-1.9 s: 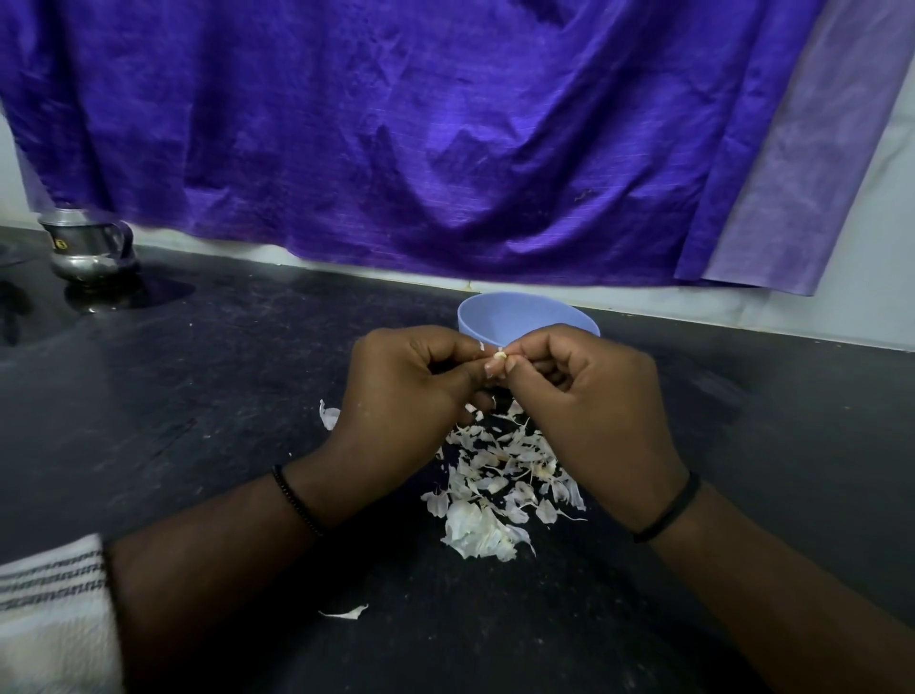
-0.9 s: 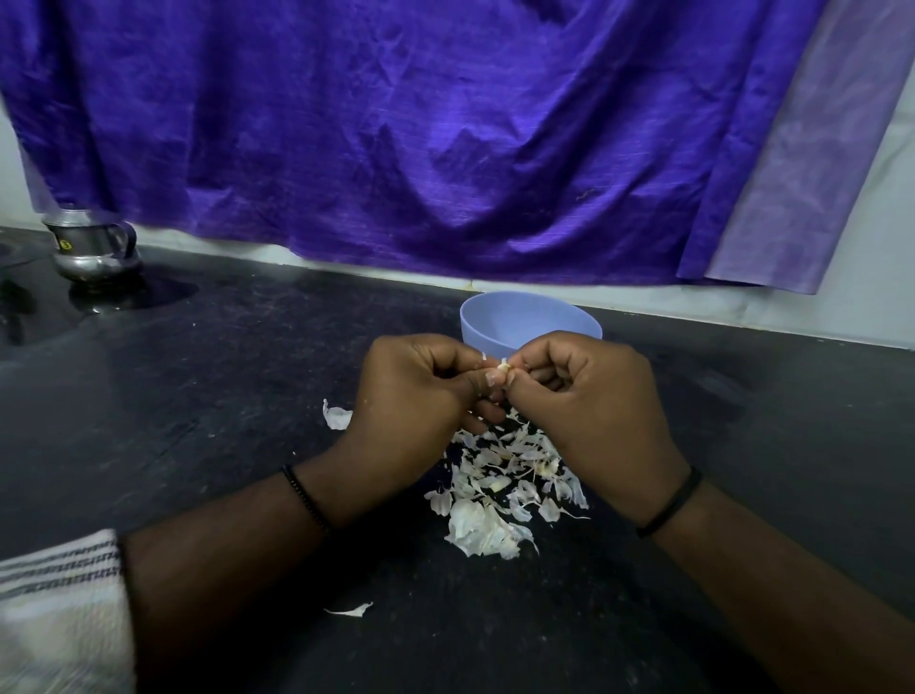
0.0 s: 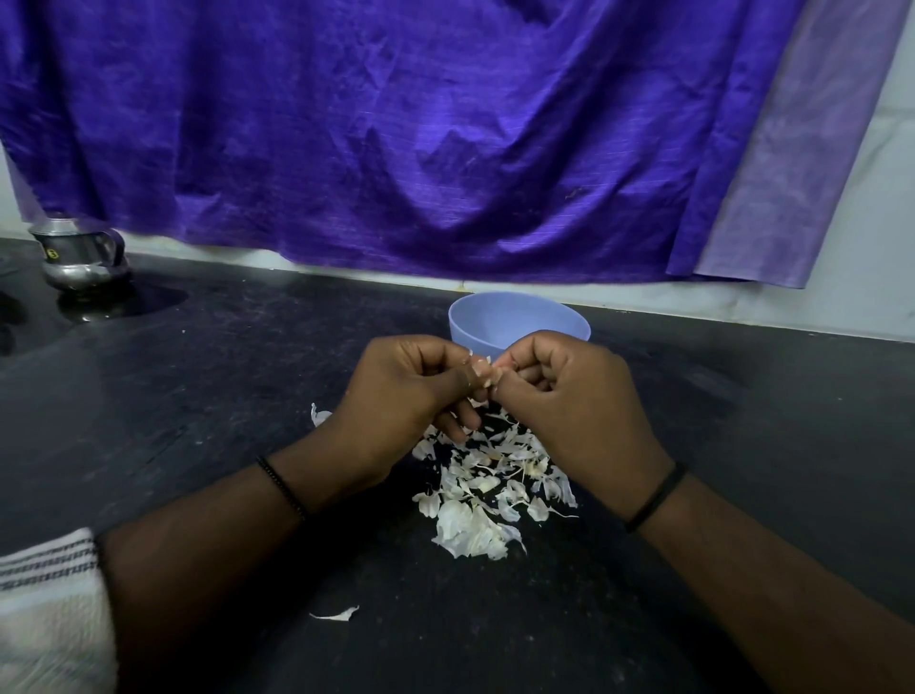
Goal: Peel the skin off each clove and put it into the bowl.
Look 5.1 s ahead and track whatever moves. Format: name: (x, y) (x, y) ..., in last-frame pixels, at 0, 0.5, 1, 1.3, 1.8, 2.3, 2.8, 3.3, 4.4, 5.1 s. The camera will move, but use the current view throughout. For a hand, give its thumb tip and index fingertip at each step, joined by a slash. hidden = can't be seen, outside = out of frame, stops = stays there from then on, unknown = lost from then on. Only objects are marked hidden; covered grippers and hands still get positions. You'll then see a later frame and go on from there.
small garlic clove: (486, 372) (473, 358) (490, 362) (484, 374) (491, 383) (497, 373) (492, 354) (490, 346) (494, 339) (484, 356)
left hand: (480, 369)/(487, 378) (466, 350)/(477, 354) (478, 362)/(480, 348) (484, 386)/(480, 367) (487, 392)/(483, 379) (491, 380)/(482, 376) (482, 355)/(475, 357) (468, 346)/(469, 353) (471, 347)/(481, 347) (465, 345)/(476, 353)
right hand: (496, 374)/(495, 379) (479, 388)/(500, 374) (491, 364)/(496, 365) (494, 373)/(493, 380) (489, 387)/(494, 392) (490, 382)/(499, 382) (485, 356)/(478, 361) (486, 351)/(472, 355) (500, 338)/(498, 330) (499, 348)/(492, 353)

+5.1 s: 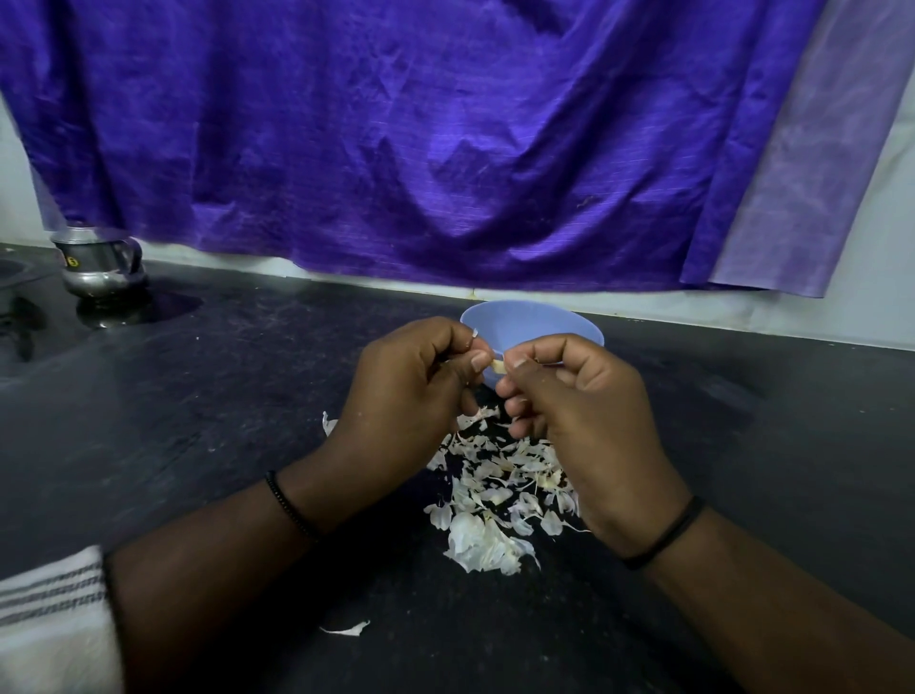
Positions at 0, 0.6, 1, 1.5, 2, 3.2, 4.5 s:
small garlic clove: (497, 366) (499, 363) (504, 368) (517, 348) (504, 351) (499, 369) (500, 379)
left hand: (478, 355)/(489, 363) (482, 358)/(483, 369) (484, 361)/(491, 377) (483, 361)/(478, 376) (485, 356)/(496, 345) (481, 366)/(491, 373) (484, 376)/(482, 387)
right hand: (512, 358)/(506, 363) (511, 364)/(506, 361) (514, 365)/(500, 364) (524, 353)/(508, 347) (510, 361)/(506, 355) (502, 374)/(494, 350) (514, 366)/(499, 368)

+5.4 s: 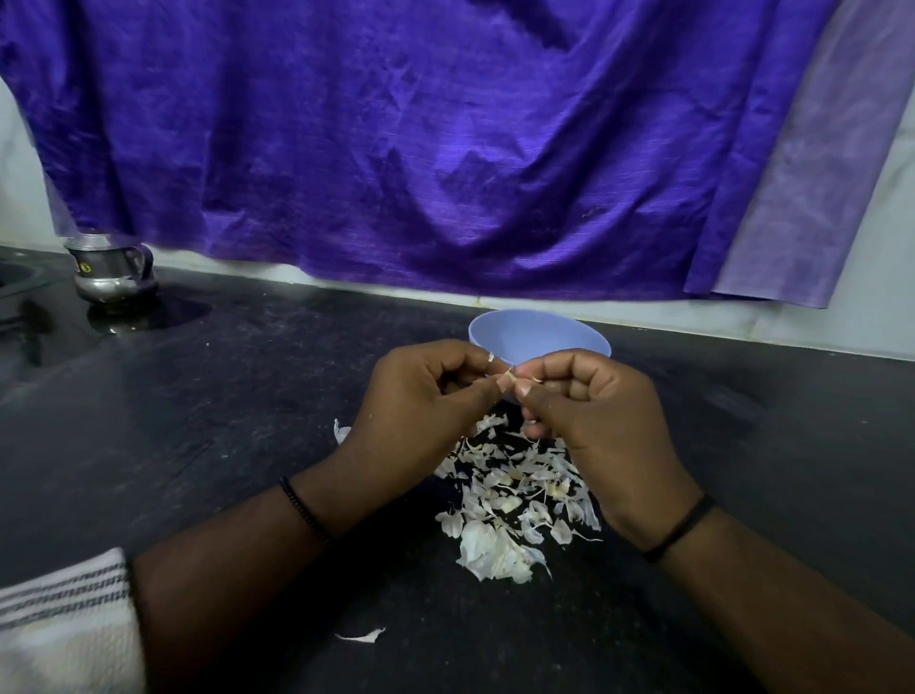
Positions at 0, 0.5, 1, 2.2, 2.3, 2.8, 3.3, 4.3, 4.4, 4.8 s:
left hand: (503, 381)/(507, 375) (502, 384)/(502, 387) (498, 393)/(501, 406) (497, 381)/(500, 389) (494, 379)/(498, 388) (481, 373)/(483, 385) (463, 359)/(463, 373) (493, 387)/(499, 397) stops
right hand: (516, 385)/(517, 376) (522, 382)/(517, 377) (518, 390)/(510, 386) (512, 394)/(502, 373) (514, 394)/(502, 374) (513, 400)/(513, 356) (527, 382)/(510, 356) (512, 397)/(509, 337) (516, 393)/(512, 338) (519, 386)/(525, 337)

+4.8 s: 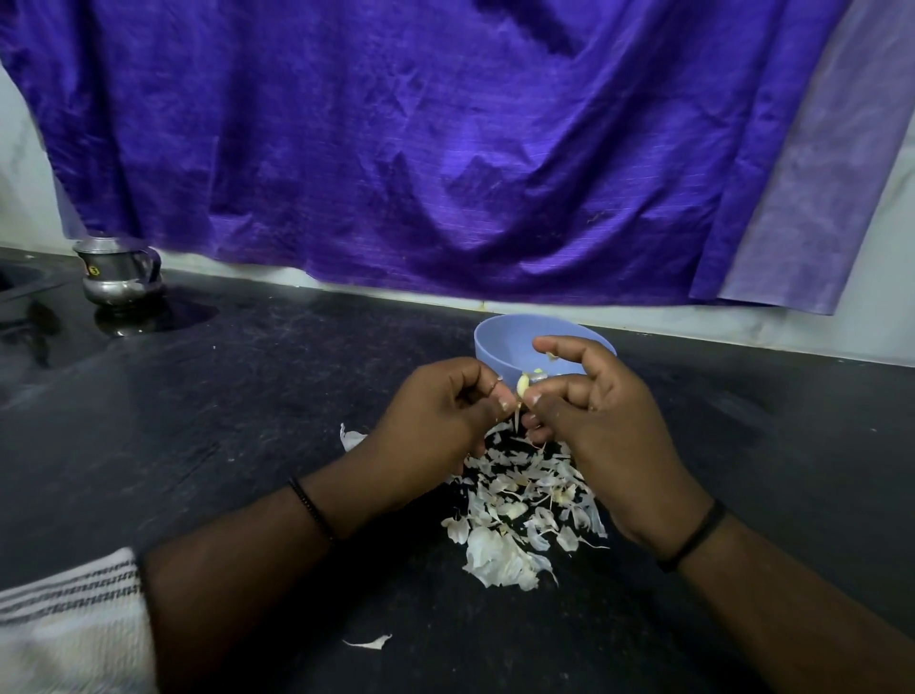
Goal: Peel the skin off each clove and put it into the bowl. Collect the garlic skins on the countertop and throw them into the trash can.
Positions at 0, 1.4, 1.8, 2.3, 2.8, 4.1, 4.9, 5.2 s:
small garlic clove: (523, 385) (536, 369) (536, 369) hidden hidden hidden hidden hidden
left hand: (502, 398)/(506, 409) (486, 405)/(463, 410) (498, 378)/(465, 418) (492, 391)/(467, 415) (470, 422)/(445, 428) (483, 407)/(487, 400) (458, 396)/(482, 390) (459, 387)/(473, 384)
right hand: (526, 391)/(531, 343) (557, 330)/(560, 329) (579, 309)/(567, 356) (553, 417)/(546, 404) (529, 437)/(524, 440) (554, 476)/(550, 481) (495, 514)/(495, 496) (504, 504)/(500, 495)

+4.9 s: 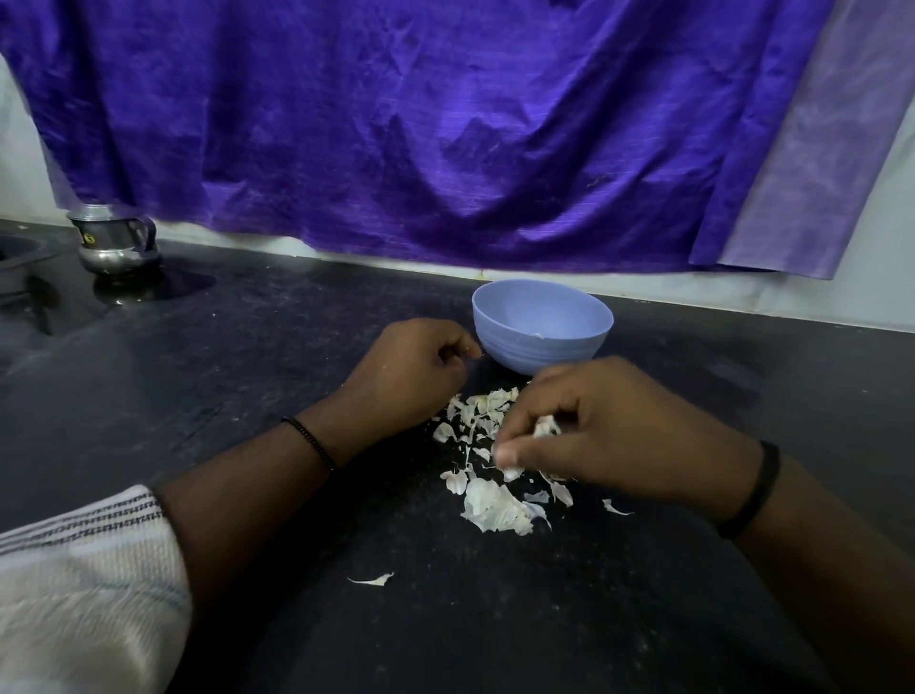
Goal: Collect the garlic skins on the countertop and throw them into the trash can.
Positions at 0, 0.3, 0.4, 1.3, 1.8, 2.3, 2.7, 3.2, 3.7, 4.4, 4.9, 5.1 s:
pile of papery garlic skins: (500, 458) (511, 450) (514, 448) (525, 453) (531, 453) (544, 463) (538, 445) (531, 461) (529, 470) (504, 453) (495, 457) (495, 457)
left hand: (456, 359)/(479, 352) (457, 349)/(471, 347) (454, 347)/(468, 348) (491, 433)/(497, 402) (494, 393)/(491, 398) (522, 468)/(532, 422) (502, 420)/(515, 402) (507, 407)/(490, 407) (516, 407)/(508, 406) (491, 381)/(520, 382) (495, 382)/(455, 387) (515, 408)/(511, 385)
right hand: (492, 464)/(491, 448) (500, 457)/(496, 448) (511, 440)/(493, 432) (540, 434)/(507, 416) (559, 390)/(541, 388) (559, 468)/(556, 441) (554, 406)/(563, 414) (566, 427)/(563, 412) (550, 537)/(532, 442) (537, 405)/(501, 390) (527, 408)/(529, 412) (522, 388)/(505, 354)

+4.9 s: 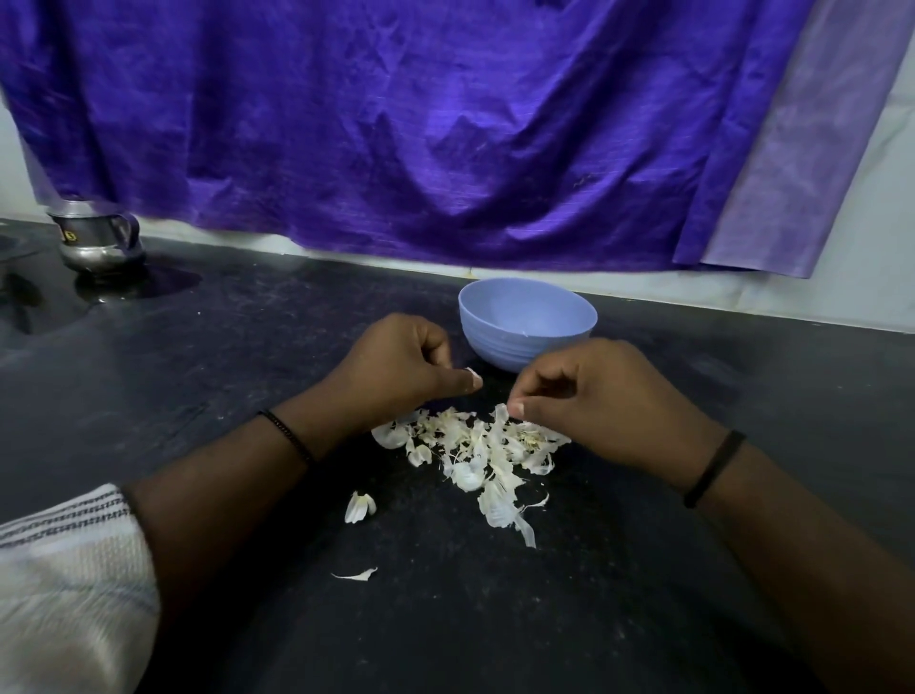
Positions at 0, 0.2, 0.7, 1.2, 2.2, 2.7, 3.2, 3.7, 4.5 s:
pile of papery garlic skins: (480, 452) (480, 452) (480, 452) (480, 452) (514, 436) (479, 445) (471, 440) (472, 446) (452, 452)
left hand: (479, 379)/(441, 384) (499, 404)/(495, 382) (441, 365)/(461, 363) (415, 301)/(406, 346) (416, 328)/(398, 358) (447, 364)/(410, 389) (442, 333)/(423, 369) (459, 325)/(490, 372) (386, 316)/(423, 337)
right hand: (510, 404)/(513, 408) (506, 385)/(489, 351) (505, 383)/(496, 389) (352, 511)/(353, 462) (351, 543)/(351, 514) (483, 528)/(507, 425) (546, 379)/(529, 388) (517, 430)/(530, 423) (461, 402)/(482, 365)

